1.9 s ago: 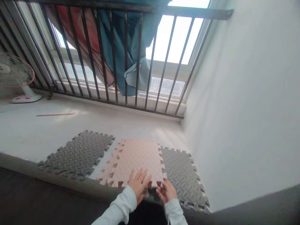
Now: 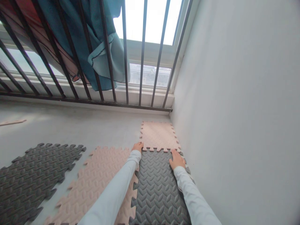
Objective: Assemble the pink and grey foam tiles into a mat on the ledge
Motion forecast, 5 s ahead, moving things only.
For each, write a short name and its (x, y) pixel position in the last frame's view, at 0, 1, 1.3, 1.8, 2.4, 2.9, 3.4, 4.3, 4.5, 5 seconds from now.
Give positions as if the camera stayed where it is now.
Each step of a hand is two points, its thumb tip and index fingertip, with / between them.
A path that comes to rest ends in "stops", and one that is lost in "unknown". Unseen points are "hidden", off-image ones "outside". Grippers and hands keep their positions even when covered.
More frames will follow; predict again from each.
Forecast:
left hand: (140, 148)/(144, 144) (149, 154)/(147, 146) (150, 155)/(147, 146) (155, 159)/(153, 149) (155, 155)/(154, 150) (157, 158)/(154, 149) (154, 160)/(153, 150) (154, 157)/(153, 149) (152, 159)/(152, 151) (147, 161)/(146, 150)
right hand: (172, 159)/(172, 150) (170, 157)/(170, 149) (171, 159)/(171, 150) (170, 159)/(173, 151) (167, 157)/(165, 149) (168, 158)/(167, 150) (170, 159)/(176, 151) (164, 157)/(158, 150) (164, 159)/(160, 150) (161, 155)/(156, 149)

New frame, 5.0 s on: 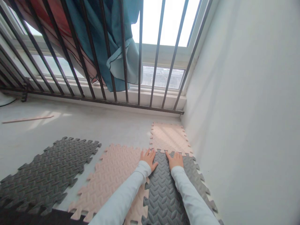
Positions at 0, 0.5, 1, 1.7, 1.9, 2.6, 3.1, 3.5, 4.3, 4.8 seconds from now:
grey foam tile: (55, 169) (55, 169) (55, 169) (51, 171) (47, 171) (102, 164) (127, 129) (130, 136) (132, 135) (134, 133)
left hand: (158, 163)/(156, 151) (157, 162)/(154, 150) (118, 160)/(118, 151) (43, 212)/(56, 199) (43, 205)/(52, 196) (103, 198)/(112, 185) (110, 142)/(119, 135) (120, 150)/(120, 137) (119, 147)/(111, 133) (123, 145)/(118, 136)
right hand: (172, 158)/(167, 151) (172, 158)/(167, 152) (175, 165)/(169, 152) (157, 198)/(151, 187) (152, 208)/(147, 195) unknown

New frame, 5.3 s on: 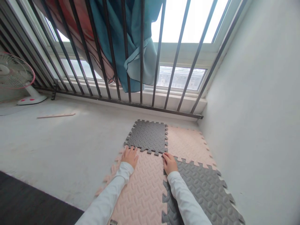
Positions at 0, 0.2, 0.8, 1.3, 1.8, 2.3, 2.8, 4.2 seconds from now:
left hand: (136, 155)/(136, 148) (137, 156)/(137, 148) (137, 156)/(138, 149) (152, 159)/(153, 149) (157, 162)/(157, 153) (157, 162)/(157, 153) (157, 161)/(155, 152) (152, 157)/(150, 149)
right hand: (165, 158)/(161, 154) (165, 159)/(161, 155) (165, 160)/(163, 153) (164, 157)/(162, 150) (163, 157)/(161, 152) (165, 148)/(164, 143) (167, 145)/(165, 143) (167, 141)/(165, 137)

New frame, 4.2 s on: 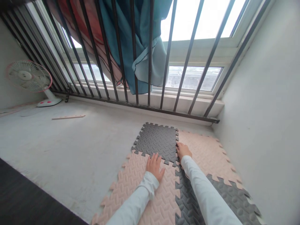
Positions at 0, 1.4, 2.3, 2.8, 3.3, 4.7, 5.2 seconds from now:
left hand: (162, 166)/(159, 155) (147, 153)/(145, 145) unknown
right hand: (177, 147)/(176, 143) (178, 146)/(176, 141) (176, 139)/(176, 133) (174, 137)/(176, 133) (183, 139)/(185, 135) (201, 156)/(209, 151) (171, 167)/(176, 158)

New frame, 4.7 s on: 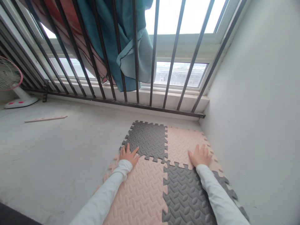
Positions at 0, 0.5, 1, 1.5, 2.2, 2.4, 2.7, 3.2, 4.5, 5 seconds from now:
left hand: (138, 156)/(137, 148) (149, 171)/(147, 158) (149, 164)/(147, 157) (140, 165)/(139, 155) (142, 217)/(141, 185) outside/(144, 204) outside/(144, 205) unknown
right hand: (188, 151)/(195, 146) (159, 165)/(165, 154) (153, 169)/(156, 158) (156, 171)/(159, 160) (174, 202)/(178, 184) outside/(200, 216) outside/(201, 221) outside outside unknown

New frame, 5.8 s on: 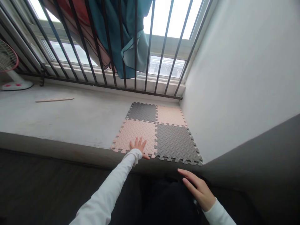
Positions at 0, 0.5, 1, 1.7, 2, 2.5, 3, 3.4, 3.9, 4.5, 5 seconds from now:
left hand: (149, 159)/(146, 141) (150, 158)/(146, 141) (151, 161)/(151, 145) (146, 158)/(142, 142) (139, 160)/(141, 144) (139, 154)/(141, 145) (139, 150)/(141, 145) (138, 145)/(139, 142) unknown
right hand: (183, 181)/(178, 173) (171, 161)/(170, 155) (159, 148)/(163, 141) (166, 151)/(170, 144) (164, 154)/(168, 146) stops

